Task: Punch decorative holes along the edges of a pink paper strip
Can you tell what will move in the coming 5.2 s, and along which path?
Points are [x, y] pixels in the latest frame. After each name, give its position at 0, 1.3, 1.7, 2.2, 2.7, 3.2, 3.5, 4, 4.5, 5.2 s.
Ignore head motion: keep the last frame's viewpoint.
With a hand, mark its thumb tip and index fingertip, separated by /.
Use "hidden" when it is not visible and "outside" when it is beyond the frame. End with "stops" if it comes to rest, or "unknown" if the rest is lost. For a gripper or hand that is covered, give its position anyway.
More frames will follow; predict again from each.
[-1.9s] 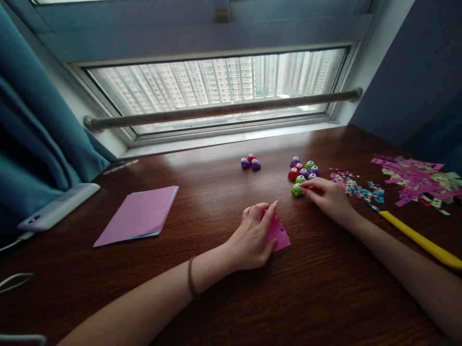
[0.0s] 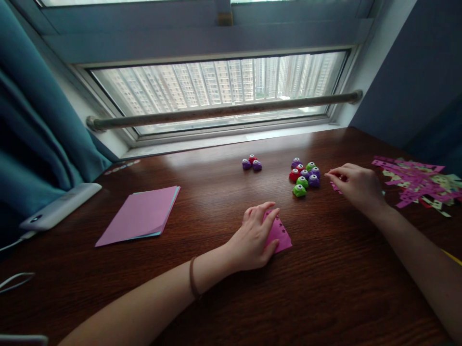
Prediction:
purple craft punch: [257, 165] [256, 165] [284, 204] [297, 218] [298, 222] [297, 222] [295, 225] [292, 227] stops
left hand: [276, 242]/[281, 212] [284, 251]/[283, 217] [287, 256]/[287, 218] [285, 250]/[288, 219] [284, 245]/[285, 217] [284, 243]/[282, 212] stops
right hand: [329, 175]/[329, 175] [261, 167]/[254, 163] [289, 207]/[285, 195] [298, 223]/[294, 214] [298, 232]/[295, 221] [296, 232]/[295, 219] [296, 234]/[291, 223] [296, 234]/[285, 220] stops

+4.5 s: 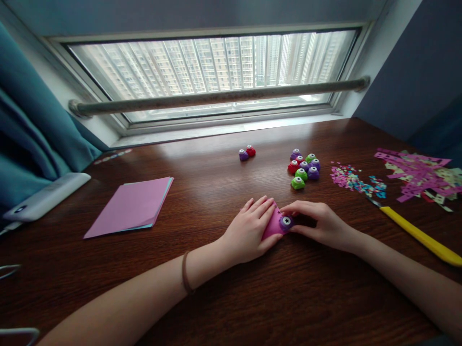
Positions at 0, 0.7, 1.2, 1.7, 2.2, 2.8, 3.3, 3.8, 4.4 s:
pink paper strip with punched holes: [273, 223] [272, 223] [272, 223] [274, 226] [263, 210] [262, 210] [266, 217] [274, 219] [273, 216]
purple craft punch: [286, 223] [285, 223] [285, 223] [286, 223] [286, 226] [285, 227] [286, 223] [294, 203] [305, 187]
left hand: [281, 238]/[279, 206] [282, 238]/[279, 205] [281, 238]/[279, 205] [285, 241]/[287, 206] [287, 243]/[292, 217] [287, 243]/[291, 217] [285, 241]/[286, 205] [284, 243]/[283, 211] [281, 235]/[284, 212]
right hand: [292, 229]/[280, 214] [292, 227]/[281, 212] [291, 228]/[281, 214] [287, 214]/[280, 197] [285, 218]/[276, 199] [283, 217]/[277, 198] [286, 218]/[280, 201] [296, 211]/[290, 201] [309, 183]/[301, 183]

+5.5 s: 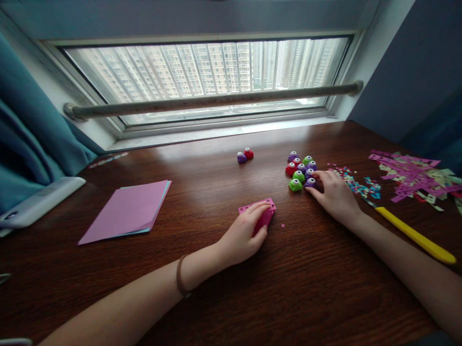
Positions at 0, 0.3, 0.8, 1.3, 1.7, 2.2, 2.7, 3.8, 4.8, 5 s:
purple craft punch: [241, 158] [241, 158] [241, 158] [241, 158] [241, 158] [241, 158] [241, 158] [238, 160] [288, 217] [290, 216]
left hand: [265, 226]/[275, 208] [268, 232]/[277, 208] [273, 238]/[277, 209] [273, 238]/[276, 208] unknown
right hand: [308, 186]/[311, 175] [288, 216]/[289, 218] [284, 225]/[285, 229] [308, 187]/[308, 185] [347, 169]/[345, 166] [341, 170]/[338, 169] [320, 175]/[319, 177] [244, 161]/[237, 153] [292, 223]/[286, 214] [293, 223]/[287, 215]

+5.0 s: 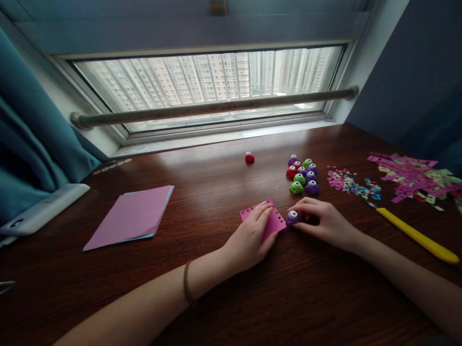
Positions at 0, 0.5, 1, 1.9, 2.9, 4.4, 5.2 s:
pink paper strip with punched holes: [271, 221] [271, 222] [273, 222] [282, 240] [286, 242] [284, 238] [282, 237]
purple craft punch: [292, 218] [289, 223] [289, 222] [288, 217] [292, 219] [300, 198] [297, 199]
left hand: [277, 234]/[278, 208] [278, 237]/[277, 210] [282, 240]/[278, 217] [280, 241]/[277, 224] [288, 240]/[293, 213] [287, 239]/[282, 211] [282, 239]/[278, 216]
right hand: [296, 225]/[289, 217] [293, 232]/[285, 221] [291, 229]/[288, 221] [292, 222]/[287, 215] [304, 219]/[291, 214] [304, 204]/[300, 186] [298, 210]/[293, 209]

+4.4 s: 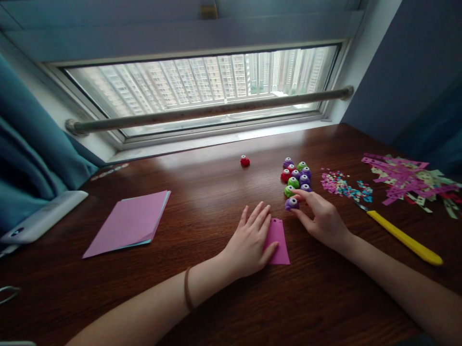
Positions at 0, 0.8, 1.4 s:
right hand: [296, 209]/[292, 192] [291, 215]/[286, 214] [284, 221]/[284, 224]

